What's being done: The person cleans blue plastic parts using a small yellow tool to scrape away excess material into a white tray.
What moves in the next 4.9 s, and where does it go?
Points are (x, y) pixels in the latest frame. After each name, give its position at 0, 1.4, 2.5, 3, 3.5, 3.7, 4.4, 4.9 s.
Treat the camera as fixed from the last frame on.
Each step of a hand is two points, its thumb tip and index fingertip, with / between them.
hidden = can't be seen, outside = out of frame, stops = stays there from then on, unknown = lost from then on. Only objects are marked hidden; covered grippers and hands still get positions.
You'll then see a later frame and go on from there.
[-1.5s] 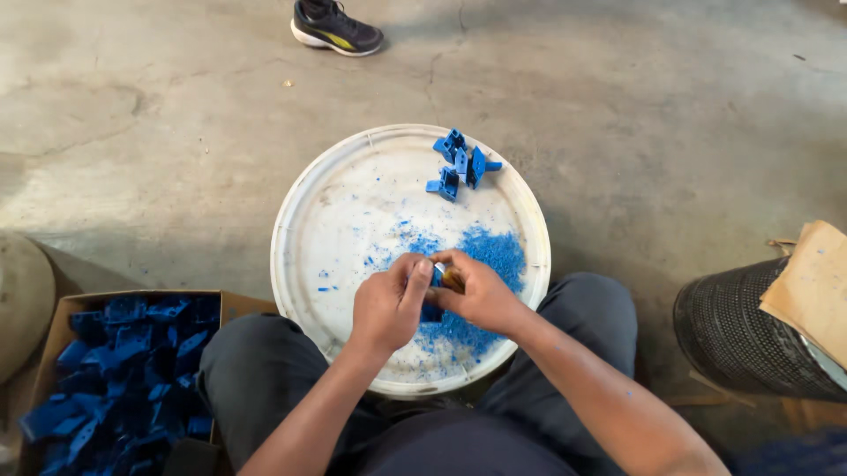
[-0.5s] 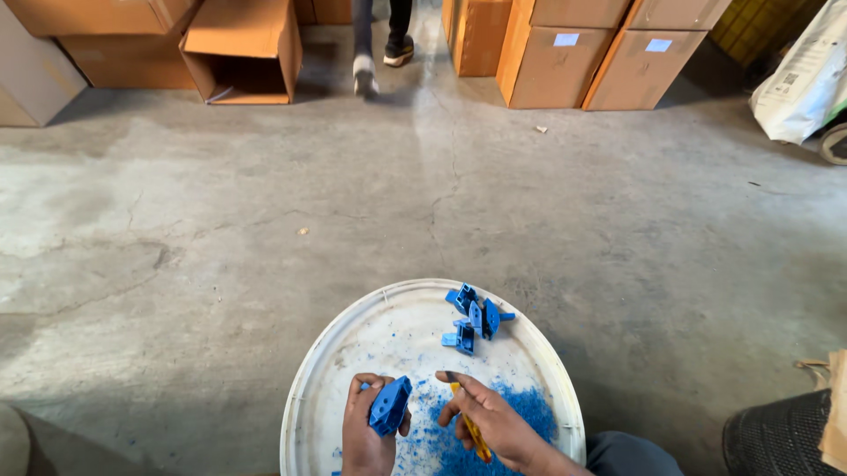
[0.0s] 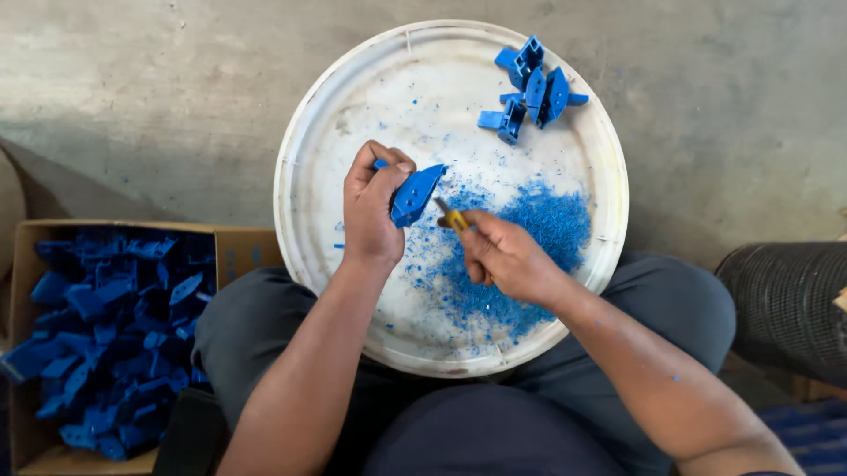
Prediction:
blue plastic part: (414, 194) (432, 208) (431, 194) (435, 184) (437, 189) (439, 188) (432, 182) (431, 184)
small yellow utility knife: (455, 219) (441, 240) (452, 227) (460, 195) (450, 214) (445, 216) (448, 204) (459, 202)
left hand: (404, 167)/(395, 169) (424, 188)/(413, 191) (424, 177)/(422, 163) (425, 160)/(425, 162) (428, 163)/(419, 175) (428, 161)/(418, 174) (417, 156)/(412, 170) (415, 156)/(409, 171)
right hand: (460, 230)/(444, 222) (452, 259)/(441, 246) (456, 249)/(442, 230) (474, 217)/(456, 207) (461, 230)/(450, 222) (455, 233)/(440, 228) (457, 226)/(456, 206) (465, 217)/(457, 192)

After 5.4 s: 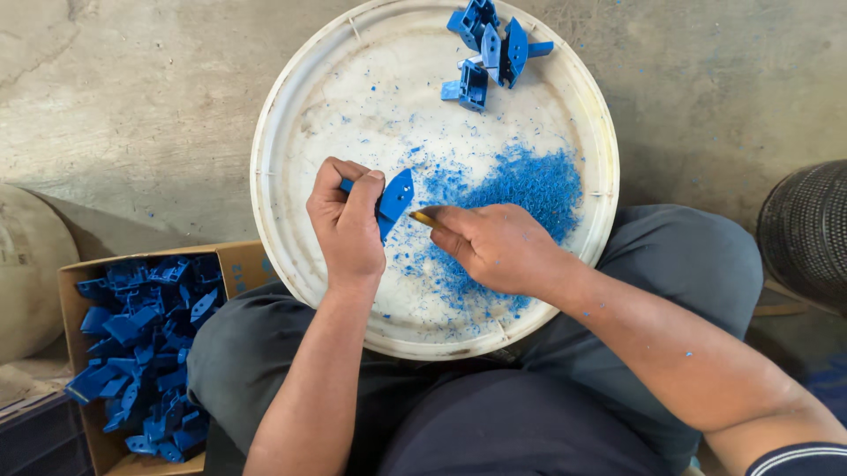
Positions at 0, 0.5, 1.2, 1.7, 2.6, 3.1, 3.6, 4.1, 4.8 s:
blue plastic part: (393, 201) (390, 209) (400, 212) (402, 225) (398, 214) (401, 209) (395, 217) stops
small yellow utility knife: (423, 218) (459, 198) (462, 196) (430, 234) (426, 221) (431, 202) (436, 219) (432, 215) (437, 211)
left hand: (375, 177)/(368, 192) (378, 178)/(371, 191) (442, 246)/(411, 184) (437, 273)/(425, 213) (447, 241)/(421, 200) (453, 225)/(411, 183) (441, 249)/(415, 191) (445, 240)/(414, 193) (425, 225)/(410, 188)
right hand: (433, 237)/(423, 217) (450, 226)/(449, 215) (460, 215)/(448, 189) (440, 247)/(440, 226) (449, 239)/(441, 213) (448, 219)/(440, 201) (445, 232)/(442, 210) (444, 228)/(444, 205) (449, 216)/(449, 206)

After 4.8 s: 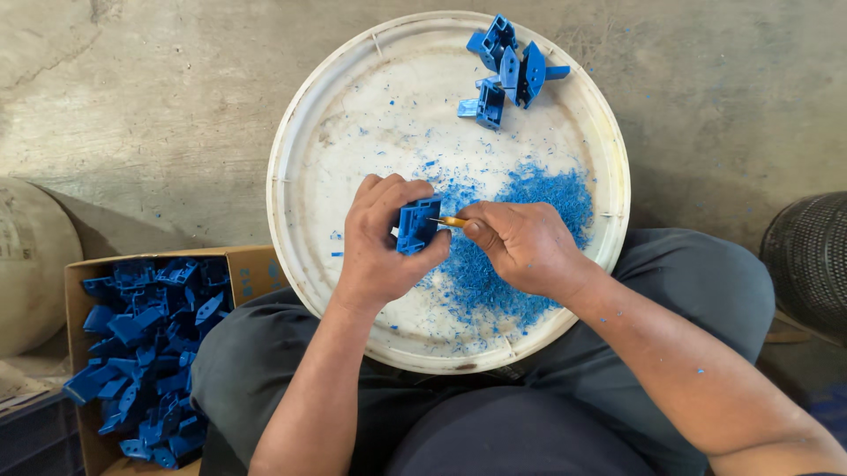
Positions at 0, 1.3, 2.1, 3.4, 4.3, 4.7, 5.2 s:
left hand: (441, 235)/(429, 198) (471, 230)/(433, 196) (469, 235)/(437, 199) (465, 236)/(432, 195) (443, 254)/(431, 207) (444, 262)/(435, 209) (458, 249)/(433, 206)
right hand: (465, 227)/(464, 218) (469, 223)/(457, 204) (467, 230)/(464, 233) (474, 232)/(455, 203) (457, 241)/(451, 223) (453, 248)/(451, 224) (458, 242)/(449, 219)

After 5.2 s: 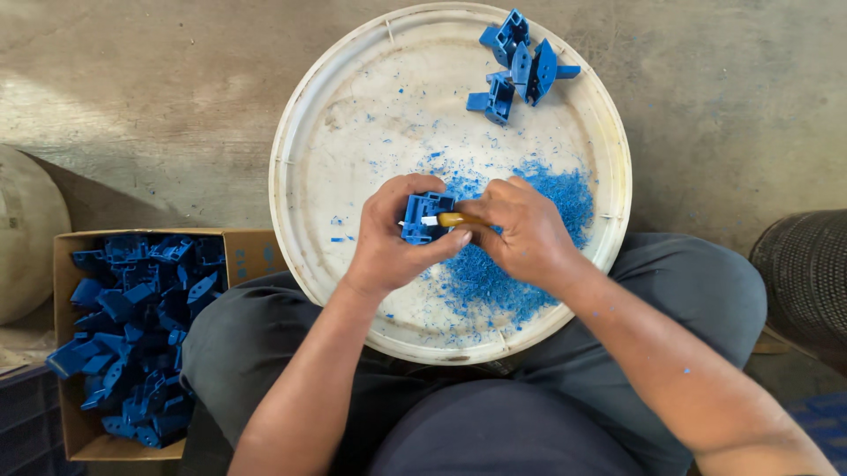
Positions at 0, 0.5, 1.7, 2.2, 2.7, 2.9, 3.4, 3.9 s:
left hand: (465, 239)/(442, 195) (463, 248)/(446, 198) (459, 256)/(447, 206) (459, 253)/(444, 205) (468, 250)/(442, 202) (468, 253)/(443, 201) (470, 253)/(438, 194) (476, 253)/(443, 198)
right hand: (465, 233)/(457, 210) (462, 233)/(457, 221) (462, 243)/(461, 229) (460, 236)/(457, 228) (462, 224)/(465, 230) (465, 230)/(465, 219) (472, 231)/(473, 219) (470, 233)/(472, 218)

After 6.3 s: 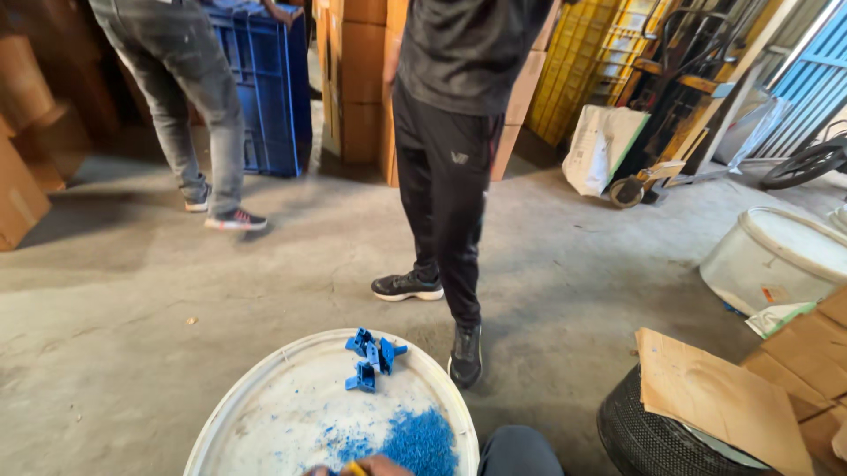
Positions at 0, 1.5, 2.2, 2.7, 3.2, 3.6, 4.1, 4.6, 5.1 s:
small yellow utility knife: hidden outside outside outside outside outside outside outside (430, 361)

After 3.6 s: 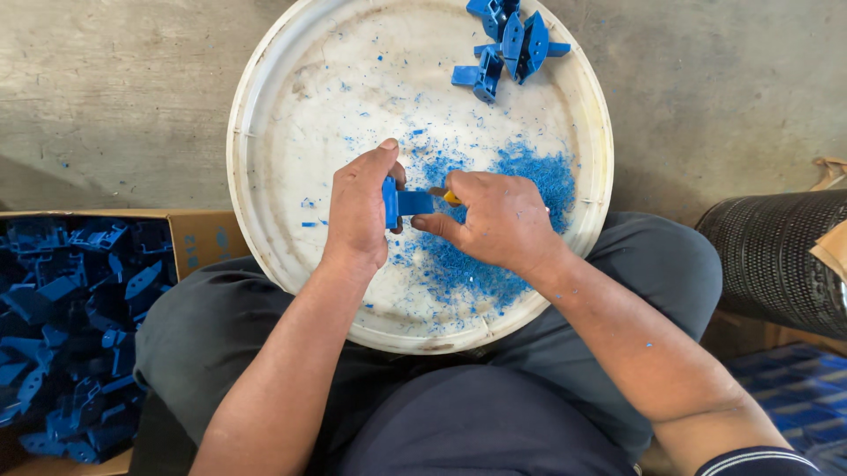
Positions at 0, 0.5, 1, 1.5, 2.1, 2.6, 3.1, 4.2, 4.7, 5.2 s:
blue plastic part: (402, 202) (395, 190) hidden hidden (375, 166) (404, 154) (413, 152) (418, 152) (409, 173) (400, 195)
small yellow utility knife: (451, 197) (444, 233) (490, 165) (631, 44) (480, 129) (452, 152) (460, 142) (451, 152) (442, 170) (433, 187)
left hand: (387, 146)/(396, 180) (374, 140)/(388, 171) (427, 176)/(405, 113) (188, 161)/(155, 105) (360, 118)/(385, 123) (361, 89)/(412, 111) (409, 125)/(412, 125) (420, 133)/(426, 135) (423, 150)/(431, 154) (419, 153)/(431, 160)
right hand: (415, 228)/(457, 204) (422, 250)/(454, 233) (475, 171)/(454, 98) (568, 79)/(572, 50) (453, 157)/(448, 127) (426, 168)/(417, 148) (418, 141)/(414, 130) (432, 156)/(424, 129) (426, 174)/(412, 162) (423, 172)/(417, 165)

